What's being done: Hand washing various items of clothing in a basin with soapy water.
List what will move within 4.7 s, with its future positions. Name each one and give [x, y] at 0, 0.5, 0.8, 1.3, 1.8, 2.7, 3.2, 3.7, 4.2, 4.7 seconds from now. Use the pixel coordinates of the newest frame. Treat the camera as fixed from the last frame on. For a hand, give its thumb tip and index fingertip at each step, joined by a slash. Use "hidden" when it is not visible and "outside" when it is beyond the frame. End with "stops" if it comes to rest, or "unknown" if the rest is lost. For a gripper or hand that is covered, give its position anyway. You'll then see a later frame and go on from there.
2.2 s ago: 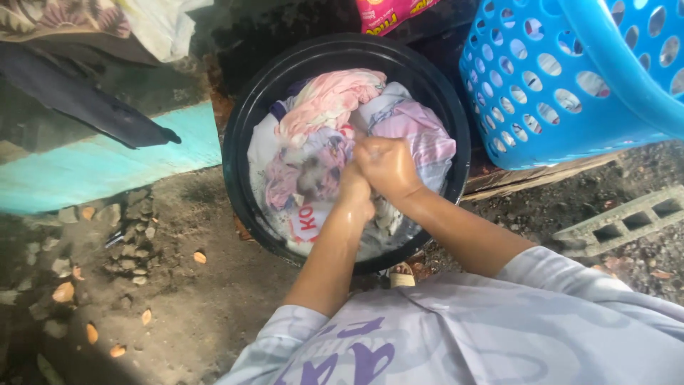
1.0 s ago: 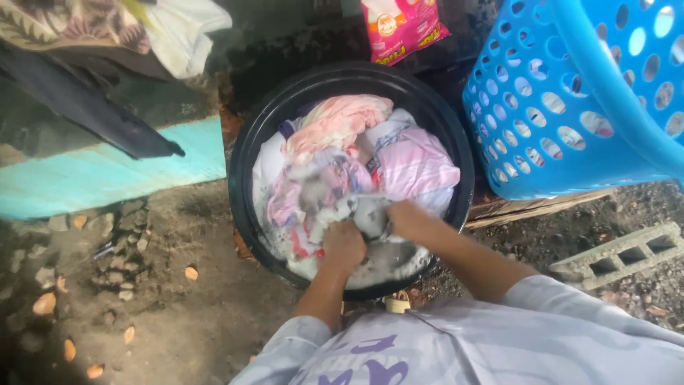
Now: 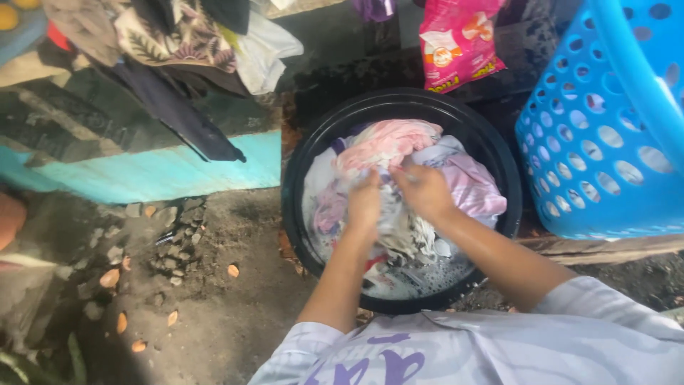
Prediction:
white and black patterned cloth: [400, 219] [387, 240] [391, 259] [390, 171] [396, 181] [371, 182] [372, 155] [363, 212] [508, 121] hidden
pink garment with dark print: [337, 209] [337, 209] [337, 209] [337, 209] [337, 209] [337, 209] [337, 209] [337, 209] [337, 209] [356, 198]
left hand: [373, 171]/[384, 175] [394, 265]/[368, 227] [390, 268]/[366, 235] [390, 220]/[372, 194] [407, 213]/[397, 160] [362, 151]/[374, 141] [343, 120]/[372, 123] [425, 192]/[426, 211] [361, 170]/[364, 168] [359, 239]/[350, 222]
right hand: [397, 172]/[403, 178] [394, 256]/[403, 250] [394, 260]/[401, 257] [380, 108]/[375, 122] [455, 172]/[456, 185] [401, 173]/[375, 182] [384, 112]/[372, 119] [335, 227]/[335, 224] [514, 90]/[526, 83] unknown

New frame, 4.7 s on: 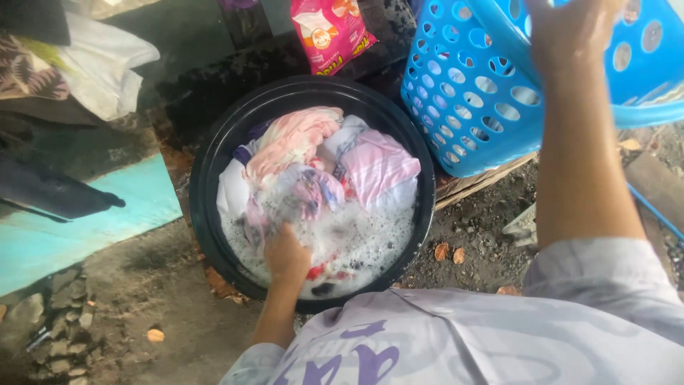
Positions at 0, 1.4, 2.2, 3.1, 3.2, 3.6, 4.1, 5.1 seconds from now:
plain white garment: hidden [298, 187] [255, 168] [313, 136] [307, 140] [288, 150] [326, 190] [299, 151]
pink garment with dark print: [299, 203] [320, 231] [333, 244] stops
left hand: [305, 242]/[289, 228] [286, 195]/[286, 180] [212, 139]/[208, 149] [257, 124]/[250, 124] [237, 111]/[230, 112] [202, 115]/[202, 106] [258, 241]/[259, 215] [206, 152]/[217, 152]

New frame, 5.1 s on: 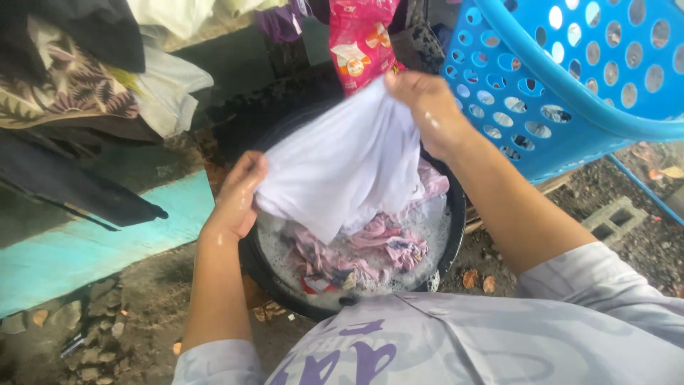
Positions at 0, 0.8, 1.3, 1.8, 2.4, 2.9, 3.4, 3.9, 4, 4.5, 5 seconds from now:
plain white garment: [342, 160] [343, 174] [353, 169] [352, 148] [361, 183] [361, 165] [335, 202] [357, 191] [344, 195] [366, 225] [354, 225]
left hand: [259, 159]/[266, 160] [319, 144]/[317, 112] [268, 169]/[257, 170] [326, 95]/[353, 88] [347, 150]/[358, 143] [335, 179]/[330, 191] [276, 159]/[292, 165] [252, 227]/[267, 203] [222, 197]/[254, 175] [357, 220]/[351, 220] [338, 259]/[326, 236]
right hand: [383, 88]/[374, 95] [353, 151]/[341, 138] [439, 61]/[430, 62] [347, 147]/[341, 146] [355, 137]/[359, 150] [376, 136]/[364, 82] [402, 212]/[424, 196] [419, 120]/[418, 113] [415, 109]/[412, 101] [370, 243]/[378, 206] [369, 203]/[374, 183]

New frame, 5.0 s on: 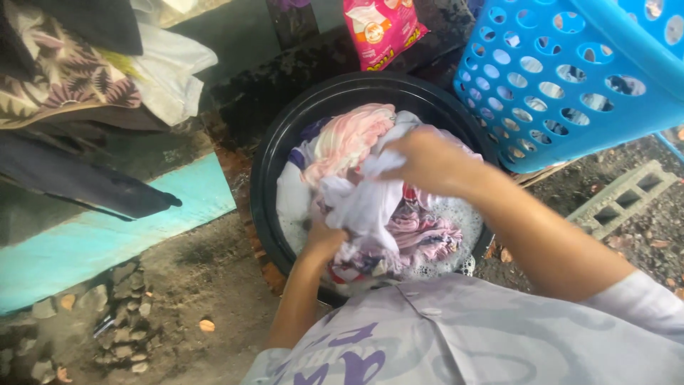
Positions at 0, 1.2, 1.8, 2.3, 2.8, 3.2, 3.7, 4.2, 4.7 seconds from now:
plain white garment: [366, 201] [349, 204] [386, 201] [382, 183] [357, 196] [358, 196] [363, 200] [366, 177] [376, 174]
left hand: [351, 235]/[337, 212] [368, 231]/[362, 226] [332, 183]/[342, 173] [326, 149]/[346, 149] [364, 230]/[355, 232] [359, 208]/[356, 210] [367, 177]/[371, 182] [284, 149]/[304, 148] [372, 147]/[361, 134]
right hand: [381, 179]/[386, 156] [378, 207]/[381, 191] [310, 213]/[333, 211] [400, 123]/[401, 124] [378, 190]/[383, 170] [361, 175]/[373, 175] [340, 172]/[343, 169] [420, 165]/[414, 144] [326, 178]/[326, 170]

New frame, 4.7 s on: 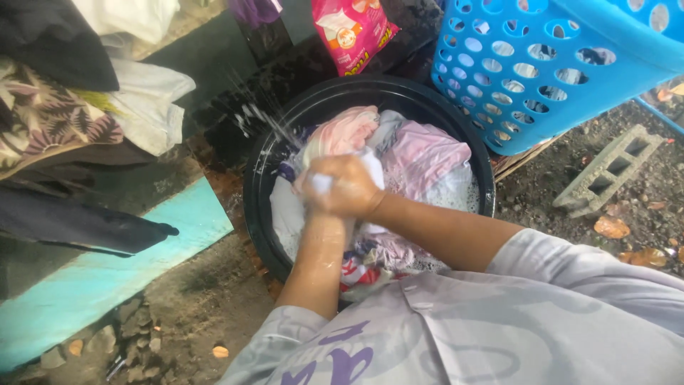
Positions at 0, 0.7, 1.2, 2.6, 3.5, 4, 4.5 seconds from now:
plain white garment: [358, 182] [356, 196] [317, 159] [352, 137] [354, 157] [341, 133] [311, 136]
left hand: [350, 156]/[340, 144] [366, 139]/[368, 133] [209, 98]/[221, 118] [339, 167]/[338, 153] [319, 96]/[332, 108] [327, 129]/[329, 124] [278, 96]/[310, 78]
right hand: [309, 192]/[308, 184] [335, 113]/[321, 151] [425, 160]/[425, 135] [345, 71]/[341, 42] [296, 89]/[317, 107] [331, 79]/[333, 32] [251, 171]/[278, 150]

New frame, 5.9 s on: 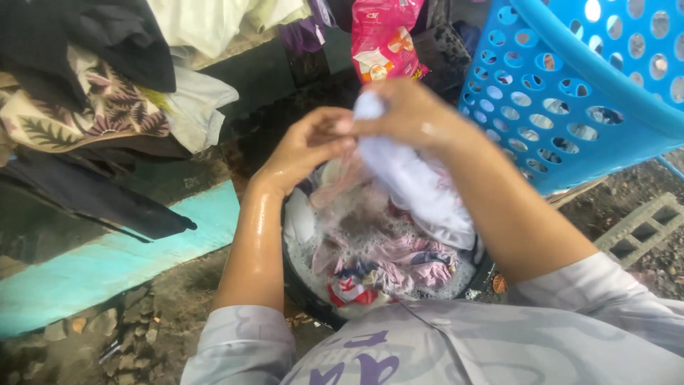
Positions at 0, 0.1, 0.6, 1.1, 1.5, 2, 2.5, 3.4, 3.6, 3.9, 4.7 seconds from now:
plain white garment: [411, 176] [400, 182] [392, 145] [386, 208] [343, 207] [371, 163] [368, 210] [386, 158] [354, 201] [360, 212] [370, 214]
left hand: [351, 147]/[348, 122] [361, 154]/[362, 126] [321, 172]/[329, 160] [347, 156]/[362, 154] [342, 141]/[310, 153] [300, 158]/[327, 152] [332, 152]/[351, 151] [340, 172]/[351, 155] [304, 136]/[345, 126] [325, 148]/[348, 149] [360, 218]/[333, 198]
right hand: [347, 126]/[368, 121] [333, 142]/[357, 131] outside [343, 160]/[354, 168] [344, 175]/[354, 191] [442, 38]/[430, 27] [332, 151]/[335, 154] [403, 52]/[400, 48] [335, 149]/[350, 151] [313, 161]/[314, 162] [370, 223]/[376, 193]

